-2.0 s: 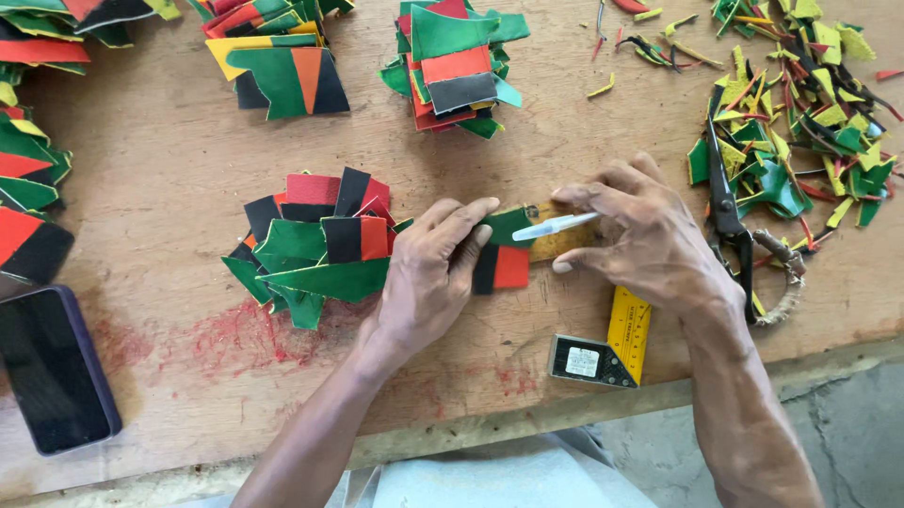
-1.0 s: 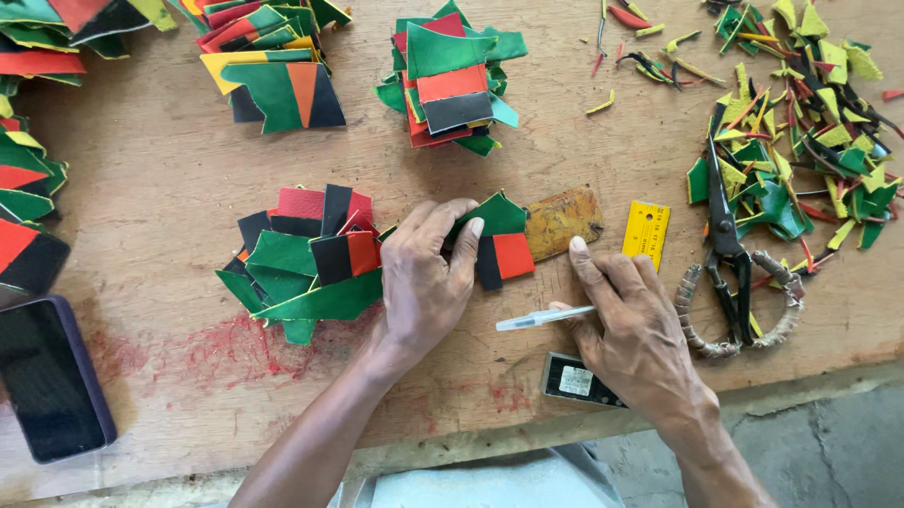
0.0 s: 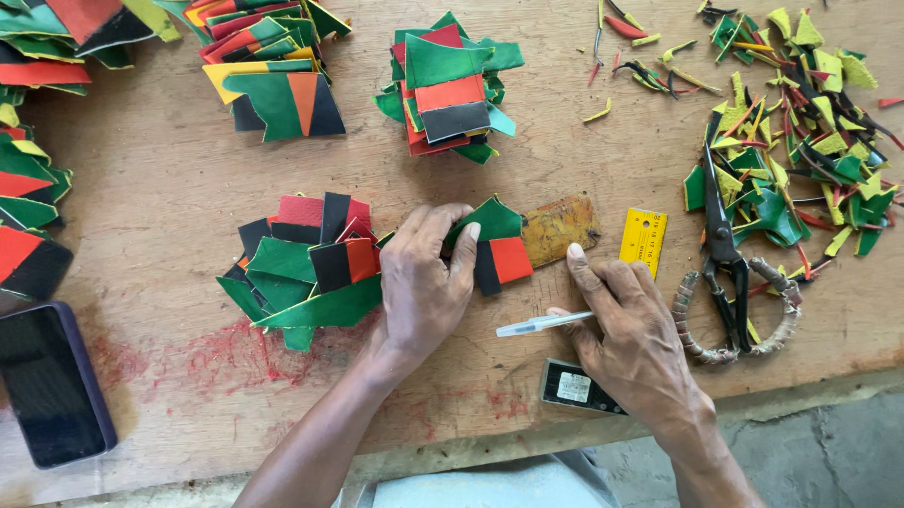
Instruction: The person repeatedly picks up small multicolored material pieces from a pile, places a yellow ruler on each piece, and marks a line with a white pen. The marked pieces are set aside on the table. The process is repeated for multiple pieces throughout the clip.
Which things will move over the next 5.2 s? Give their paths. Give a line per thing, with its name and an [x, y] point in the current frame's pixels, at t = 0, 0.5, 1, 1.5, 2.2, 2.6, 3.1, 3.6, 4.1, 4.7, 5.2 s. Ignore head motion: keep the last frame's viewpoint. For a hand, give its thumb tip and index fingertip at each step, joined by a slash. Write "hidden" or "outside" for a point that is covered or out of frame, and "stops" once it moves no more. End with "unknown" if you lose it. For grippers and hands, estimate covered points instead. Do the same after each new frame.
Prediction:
white pen: [545, 323] [545, 323] [564, 255] [602, 234] [521, 464] [480, 428] [488, 437] stops
yellow try square ruler: [640, 265] [640, 265] [640, 265] [640, 265] [570, 314] [513, 303] stops
rusty metal plate: [544, 234] [542, 235] [555, 227] [590, 177] stops
green, black and orange patchwork piece: [496, 246] [495, 246] [494, 250] [489, 264] [500, 265] [526, 264] [529, 256] stops
left hand: [475, 226]/[468, 209] [473, 226]/[467, 211] [474, 230]/[465, 213] [475, 238]/[477, 221] [482, 314]/[485, 257] [483, 314]/[490, 249] [480, 313]/[500, 253] stops
right hand: [559, 316]/[575, 247] [555, 316]/[573, 247] [574, 279]/[582, 196] [601, 276]/[621, 201] [547, 433]/[537, 380] [514, 410]/[487, 366] [523, 412]/[494, 369] stops

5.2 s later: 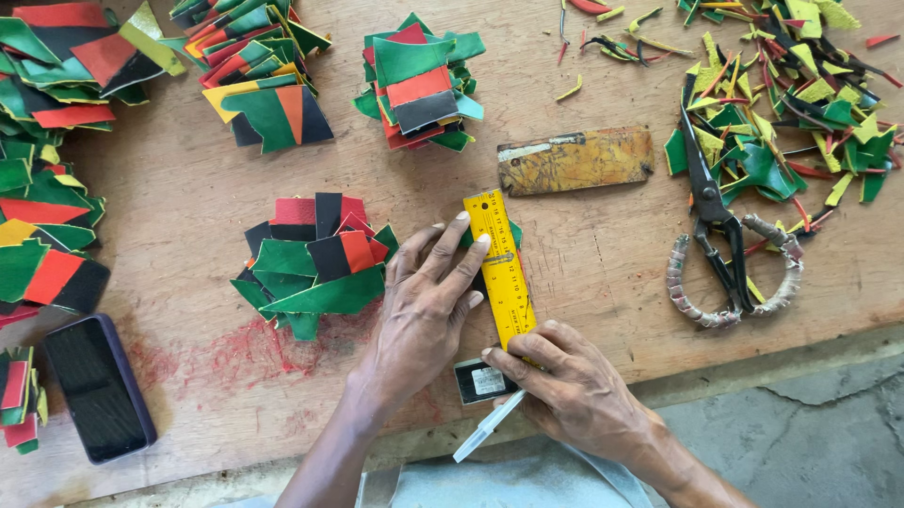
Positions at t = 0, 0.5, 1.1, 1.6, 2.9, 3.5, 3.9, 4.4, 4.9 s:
white pen: [492, 425] [493, 425] [626, 278] [583, 263] [481, 403] [486, 406] [485, 406] [485, 403] [487, 410]
yellow try square ruler: [503, 285] [504, 287] [495, 296] stops
green, black and orange patchwork piece: [516, 241] [516, 242] [502, 247] stops
left hand: [474, 300]/[485, 243] [476, 299]/[485, 243] [493, 307]/[480, 239] [489, 311]/[477, 241] [488, 311]/[477, 243] [490, 310]/[479, 242] [489, 309]/[479, 243] [489, 309]/[478, 241] [465, 278]/[455, 222]
right hand: [524, 401]/[488, 355] [525, 401]/[489, 354] [561, 267]/[553, 250] [527, 250]/[522, 236] [491, 417]/[471, 358] [499, 415]/[477, 362] [496, 415]/[477, 362] [496, 413]/[477, 359] [505, 407]/[481, 361]

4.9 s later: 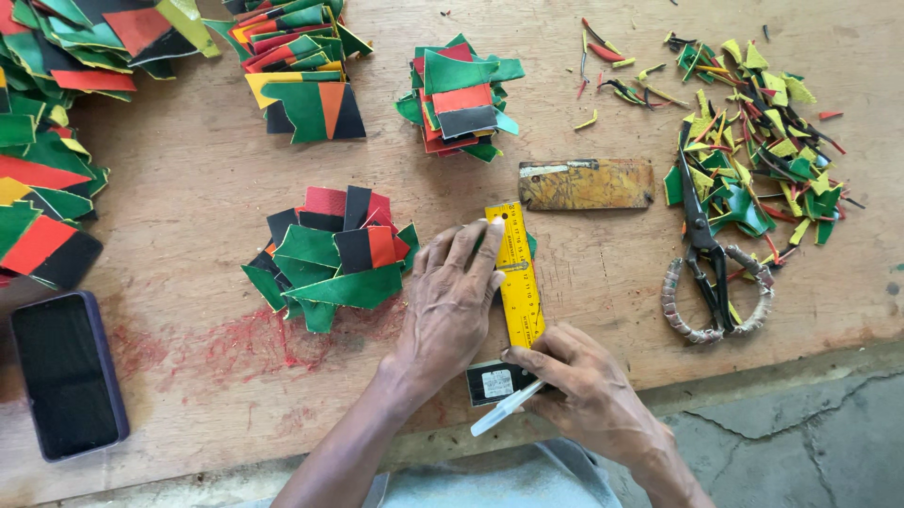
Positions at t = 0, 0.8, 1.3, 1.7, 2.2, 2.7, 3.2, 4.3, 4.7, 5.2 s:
white pen: [510, 406] [554, 372] [552, 374] [551, 373] [550, 371] [550, 371] [552, 366] [545, 343] [555, 320] [552, 318]
yellow try square ruler: [520, 298] [592, 274] [594, 275] [593, 276] [593, 277] [593, 277] [598, 269] [595, 265] stops
green, black and orange patchwork piece: [531, 251] [511, 256] [513, 256] [512, 258] [512, 259] [512, 262] [510, 160] [458, 81] stops
left hand: [498, 277]/[494, 223] [507, 284]/[487, 219] [510, 284]/[485, 218] [510, 284]/[484, 218] [511, 285]/[485, 219] [507, 285]/[493, 234] [475, 157]/[483, 120] [516, 295]/[526, 273] [516, 308]/[521, 284] [512, 302]/[518, 281]
right hand: [525, 404]/[506, 357] [539, 365]/[557, 318] [540, 367]/[557, 318] [542, 369]/[556, 319] [545, 368]/[555, 319] [548, 368]/[554, 319] [548, 365]/[555, 314] [540, 359]/[552, 310] [542, 315]/[556, 296] [540, 315]/[556, 291]

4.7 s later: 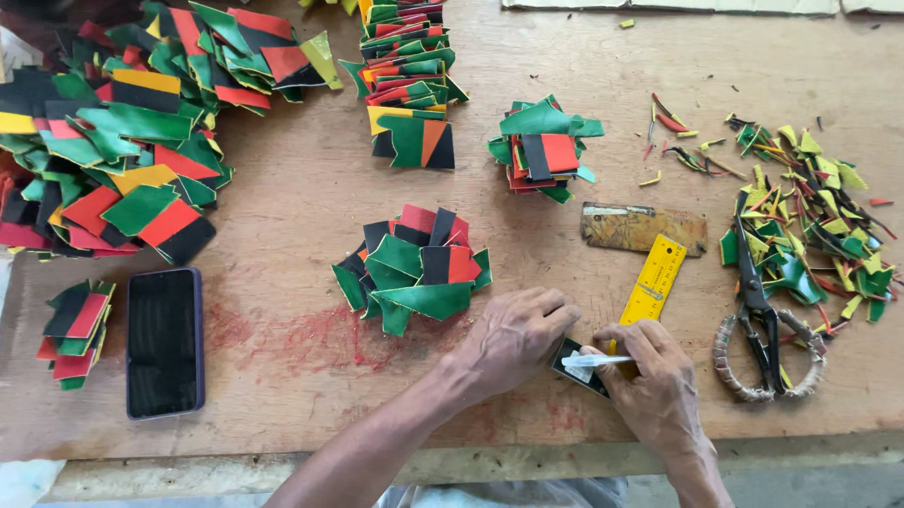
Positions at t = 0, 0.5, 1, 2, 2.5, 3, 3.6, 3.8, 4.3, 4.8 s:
white pen: [599, 360] [596, 358] [595, 358] [591, 357] [597, 451] [602, 414] [598, 401] stops
yellow try square ruler: [643, 308] [641, 307] [643, 305] [639, 306] [618, 339] [635, 320] [635, 314] [652, 311] [657, 324] [660, 320]
patchwork piece with long green strip: [436, 284] [436, 284] [436, 284] [438, 284] [442, 280] [450, 276] [450, 289] [456, 285] [562, 301] [561, 301]
left hand: [563, 343]/[570, 320] [559, 336]/[567, 317] [558, 334]/[568, 316] [447, 313]/[438, 249] [437, 287]/[440, 276] [464, 290]/[448, 256] [452, 297]/[445, 285] [457, 289]/[454, 280] [567, 304]/[581, 242] [555, 335]/[573, 262]
right hand: [586, 354]/[601, 337] [584, 354]/[601, 332] [585, 353]/[601, 336] [584, 359]/[596, 332] [574, 442]/[586, 394] [595, 418]/[601, 363] [597, 408]/[595, 351] [594, 391]/[611, 347] [594, 405]/[614, 357] [602, 402]/[615, 350]

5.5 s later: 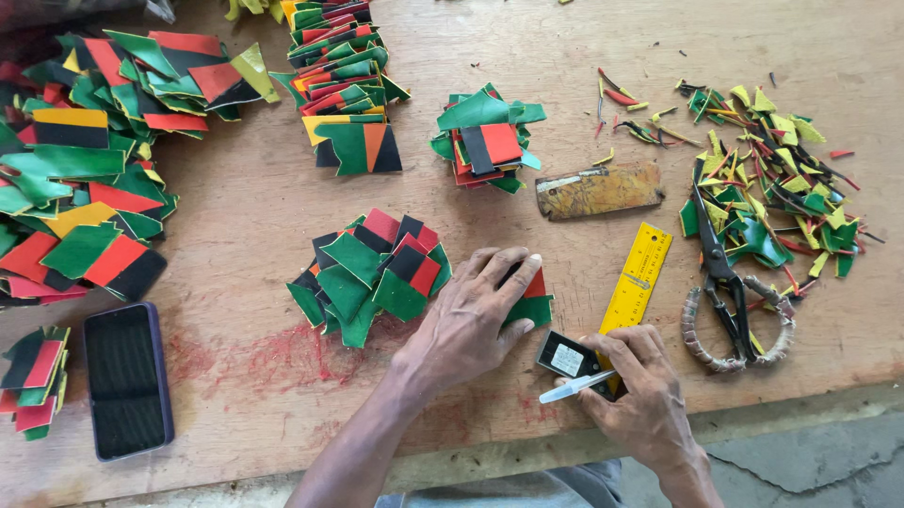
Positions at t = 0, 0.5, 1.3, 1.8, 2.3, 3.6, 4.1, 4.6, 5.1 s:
white pen: [578, 387] [576, 385] [586, 264] [610, 398] [607, 417] [533, 455] stops
yellow try square ruler: [629, 302] [627, 301] [622, 327] [632, 302] [634, 305] [539, 314] stops
rusty metal plate: [599, 190] [599, 190] [642, 159] stops
left hand: [528, 329]/[533, 258] [527, 328]/[533, 257] [529, 347]/[541, 277] [532, 345]/[536, 274] [519, 341]/[536, 274] [511, 321]/[524, 265] stops
right hand: [576, 391]/[588, 339] [578, 391]/[588, 341] [591, 233]/[596, 182] [587, 392]/[595, 326] [585, 405]/[591, 336] [525, 422]/[513, 366] stops

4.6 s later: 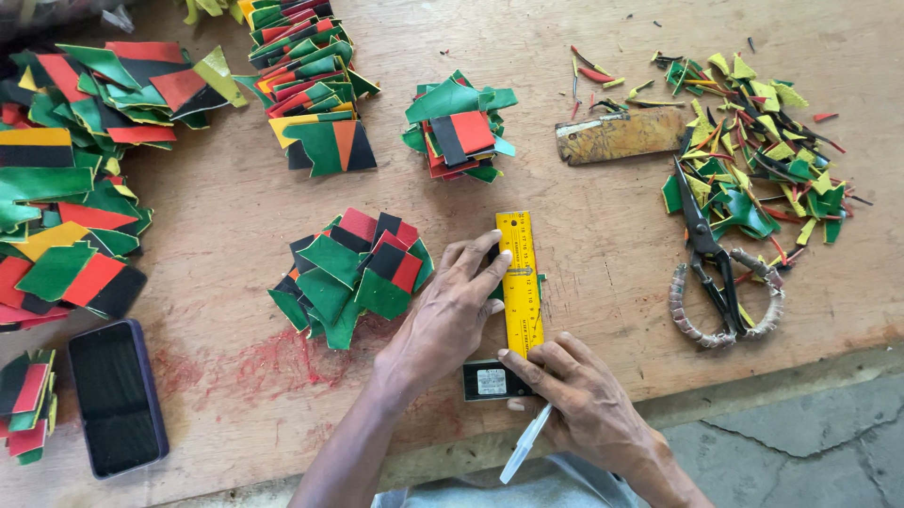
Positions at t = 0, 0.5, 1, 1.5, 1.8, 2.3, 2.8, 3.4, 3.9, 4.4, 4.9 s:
white pen: [528, 440] [528, 441] [529, 441] [529, 442] [529, 443] [528, 442] [529, 444] [608, 390] [610, 321] [603, 335] [504, 400]
left hand: [495, 309]/[506, 254] [494, 309]/[508, 254] [495, 310]/[508, 253] [494, 309]/[508, 254] [495, 309]/[508, 255] [493, 311]/[508, 256] [493, 311]/[508, 256] [515, 319]/[507, 258] [517, 317]/[519, 266] stops
right hand: [516, 410]/[502, 355] [518, 408]/[504, 354] [517, 408]/[504, 354] [518, 411]/[503, 355] [518, 409]/[502, 354] [517, 406]/[503, 355] [517, 408]/[503, 355] [553, 366]/[551, 329] [560, 297]/[563, 285] [554, 309]/[559, 301] [522, 417]/[506, 356]

